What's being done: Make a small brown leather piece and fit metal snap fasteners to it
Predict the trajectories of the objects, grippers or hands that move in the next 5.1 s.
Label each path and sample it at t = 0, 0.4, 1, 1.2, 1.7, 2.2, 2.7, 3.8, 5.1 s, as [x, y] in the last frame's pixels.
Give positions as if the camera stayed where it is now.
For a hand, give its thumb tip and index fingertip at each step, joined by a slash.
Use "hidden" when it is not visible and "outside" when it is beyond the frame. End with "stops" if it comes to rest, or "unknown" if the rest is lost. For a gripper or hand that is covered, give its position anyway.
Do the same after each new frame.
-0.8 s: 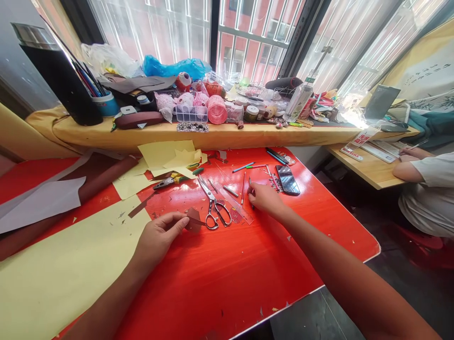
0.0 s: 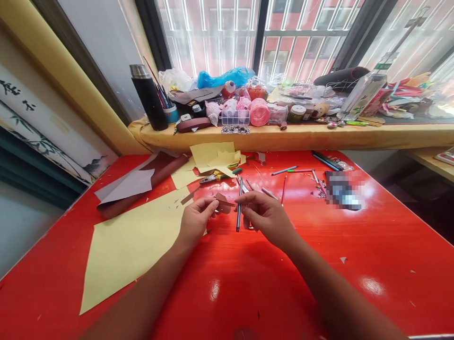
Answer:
dark striped pencil: [239, 204] [254, 211] [254, 215] [253, 215] [248, 224] [248, 224] [275, 202] [287, 193] [287, 193]
right hand: [240, 208]/[236, 203] [252, 207]/[251, 219] [250, 208]/[247, 222] [249, 209]/[248, 223] [242, 217]/[243, 231] [242, 215]/[242, 228] [268, 191]/[264, 203] [235, 211]/[233, 210] [241, 203]/[240, 208]

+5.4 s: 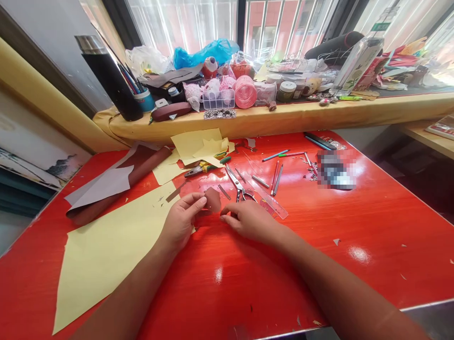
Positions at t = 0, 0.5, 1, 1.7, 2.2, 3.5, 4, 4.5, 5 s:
small brown leather piece: [212, 199] [216, 200] [224, 204] [230, 219] [228, 216] stops
clear plastic ruler: [266, 195] [266, 195] [266, 195] [266, 195] [266, 195] [266, 195] [266, 186] [272, 170] [219, 248]
left hand: [208, 198]/[208, 199] [212, 200]/[211, 201] [219, 206]/[221, 207] [222, 220]/[221, 218] [221, 213]/[218, 215] [245, 172]/[250, 175] [245, 173]/[251, 175] [258, 161]/[260, 166] [188, 232]/[189, 242]
right hand: [226, 216]/[223, 218] [240, 194]/[237, 197] [228, 193]/[227, 203] [231, 211]/[229, 205] [272, 199]/[275, 199] [282, 205]/[282, 202] [283, 204]/[282, 202] [290, 197]/[290, 205] [250, 219]/[253, 231]

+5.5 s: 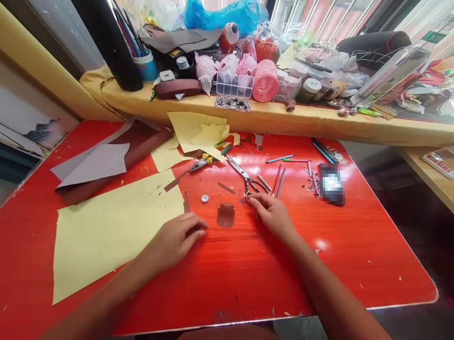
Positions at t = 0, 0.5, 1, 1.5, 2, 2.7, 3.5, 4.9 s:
clear plastic ruler: [231, 235] [228, 228] [231, 222] stops
left hand: [201, 229]/[205, 231] [210, 220]/[212, 222] [216, 219]/[216, 223] [217, 217]/[221, 215] [221, 225]/[226, 223] [216, 222]/[222, 220] stops
right hand: [250, 200]/[246, 202] [247, 222]/[248, 220] [250, 223]/[250, 218] [246, 225]/[244, 218] [246, 224]/[243, 219] [238, 210]/[234, 208] stops

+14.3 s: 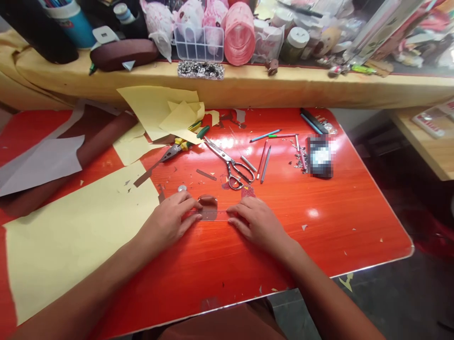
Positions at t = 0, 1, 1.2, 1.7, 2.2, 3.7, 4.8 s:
dark striped pencil: [265, 164] [270, 163] [268, 162] [256, 190] [248, 197] [241, 207] [250, 203]
right hand: [230, 218]/[230, 216] [269, 168]/[267, 170] [271, 173]/[267, 172] [260, 188]/[252, 185] [244, 196]/[243, 204] [236, 198]/[237, 214] [250, 191]/[246, 208]

